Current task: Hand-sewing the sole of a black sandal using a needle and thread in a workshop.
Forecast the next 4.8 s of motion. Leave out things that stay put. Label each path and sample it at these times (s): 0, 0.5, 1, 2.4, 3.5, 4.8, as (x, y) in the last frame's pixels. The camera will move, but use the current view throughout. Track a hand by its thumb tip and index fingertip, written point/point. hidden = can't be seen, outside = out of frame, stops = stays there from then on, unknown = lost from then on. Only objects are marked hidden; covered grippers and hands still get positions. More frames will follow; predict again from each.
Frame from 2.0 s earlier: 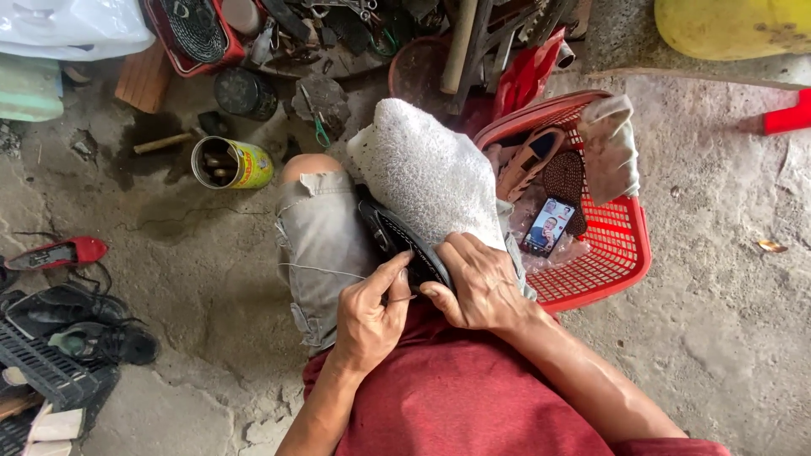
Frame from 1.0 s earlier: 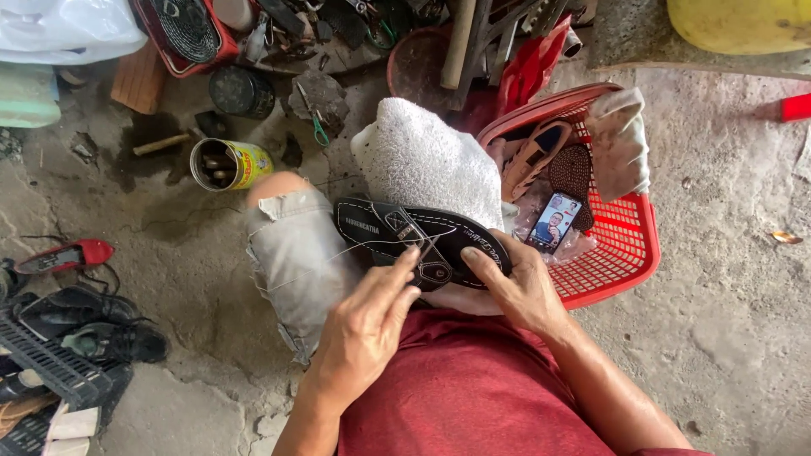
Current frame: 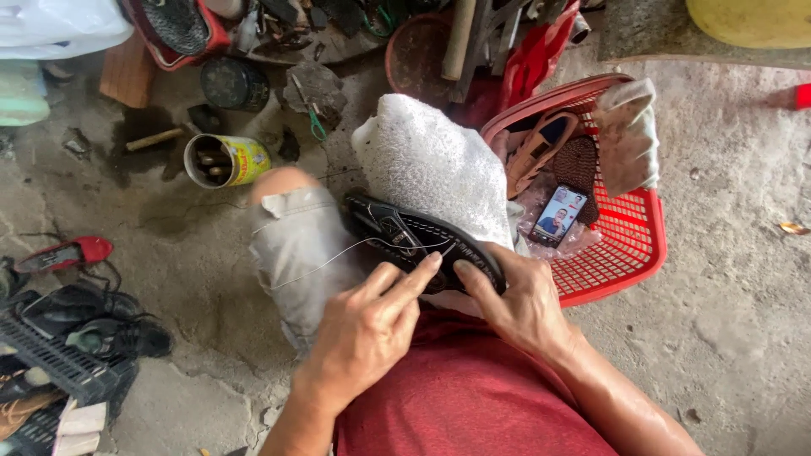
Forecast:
black sandal: (424, 243) (394, 244) (390, 262) (393, 263) (394, 265) (401, 252)
sewing awl needle: (442, 253) (384, 255) (374, 257) (380, 262) (322, 302) (379, 284)
white thread: (361, 242) (396, 237) (429, 232) (414, 280) (357, 267) (343, 266)
left hand: (408, 293)/(433, 254) (369, 266)/(403, 243) (351, 271)/(376, 256) (369, 270)/(377, 264) (357, 295)/(321, 308) (382, 297)/(377, 326)
right hand: (463, 270)/(457, 257) (408, 265)/(416, 250) (461, 225)/(466, 206) (434, 291)/(433, 286) (440, 275)/(425, 270) (418, 295)/(421, 243)

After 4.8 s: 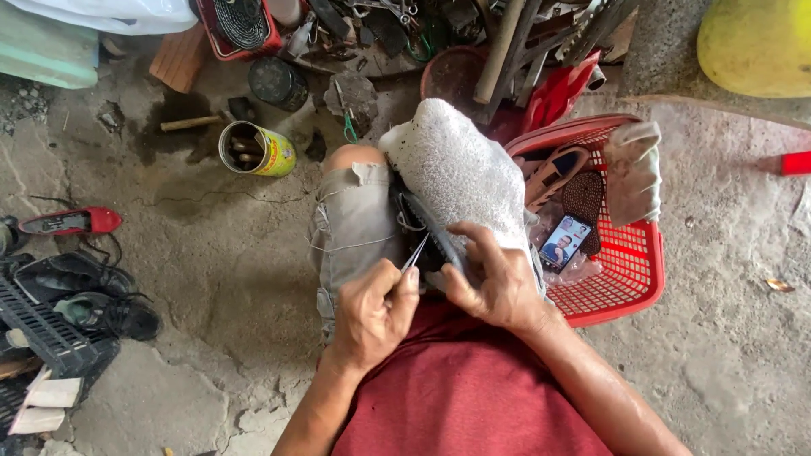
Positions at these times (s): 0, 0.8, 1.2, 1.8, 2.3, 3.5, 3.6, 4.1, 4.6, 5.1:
black sandal: (432, 236) (419, 246) (419, 246) (419, 246) (426, 246) (445, 233) (446, 233) (443, 233) (437, 231) (426, 246)
sewing awl needle: (409, 261) (376, 273) (385, 279) (398, 287) (410, 293) (461, 233) (462, 234) (461, 235) (431, 238) (412, 245)
white thread: (380, 238) (407, 245) (371, 249) (350, 256) (343, 260) (356, 245) (356, 245) (356, 245) (413, 234) (468, 224)
left hand: (412, 272)/(402, 301) (379, 286)/(382, 293) (230, 293)/(228, 285) (407, 278)/(416, 268) (416, 274)/(429, 259) (433, 272)/(453, 233) (433, 272)/(455, 233) (432, 272)/(451, 236) (405, 251)/(440, 234) (389, 254)/(411, 245)
right hand: (445, 274)/(452, 229) (475, 246)/(472, 228) (498, 233)/(503, 241) (458, 261)/(468, 272) (431, 301)/(451, 243) (485, 249)/(487, 252) (485, 248)/(488, 254) (479, 250)/(481, 255) (445, 251)/(454, 247) (515, 215)/(520, 224)

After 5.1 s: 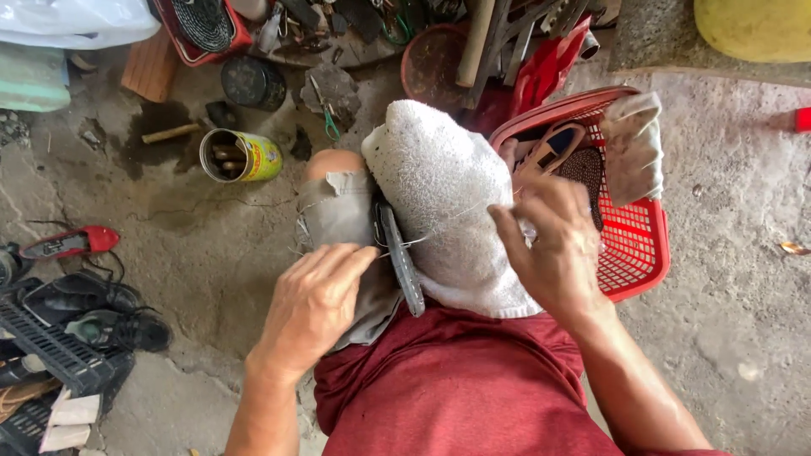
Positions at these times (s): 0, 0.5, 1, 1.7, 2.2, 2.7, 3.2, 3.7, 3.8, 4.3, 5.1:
sewing awl needle: (384, 253) hidden hidden (352, 281) (381, 268) (381, 272) (389, 266) (350, 299) (311, 319) (354, 285) (392, 297)
white thread: (437, 228) (422, 275) (413, 269) (404, 261) (400, 262) (360, 263) (386, 261) (393, 261) (365, 272) (378, 247) (439, 239)
left hand: (360, 266)/(382, 254) (381, 261)/(388, 257) (388, 265)/(388, 256) (380, 296)/(352, 296) (391, 270)/(387, 261) (379, 286)/(380, 303) (385, 272)/(376, 294) (378, 293)/(378, 298) (313, 324)/(316, 336) (355, 273)/(349, 248) (411, 280)/(417, 262)
right hand: (488, 212)/(495, 220) (444, 284)/(431, 289) (427, 263)/(405, 240) (455, 280)/(434, 280) (465, 292)/(461, 299) (395, 304)/(415, 238) (413, 270)/(428, 260) (424, 267)/(441, 254) (425, 267)/(441, 254) (416, 271)/(447, 271) (514, 213)/(528, 188)

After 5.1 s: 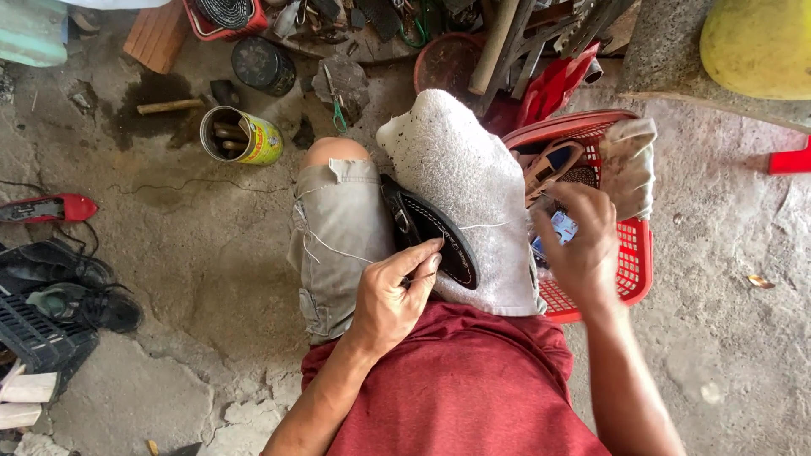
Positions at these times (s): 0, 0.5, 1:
white thread: (463, 228) (347, 254) (339, 253)
right hand: (534, 212)/(552, 189) (532, 241)/(509, 258) (473, 253)/(478, 259)

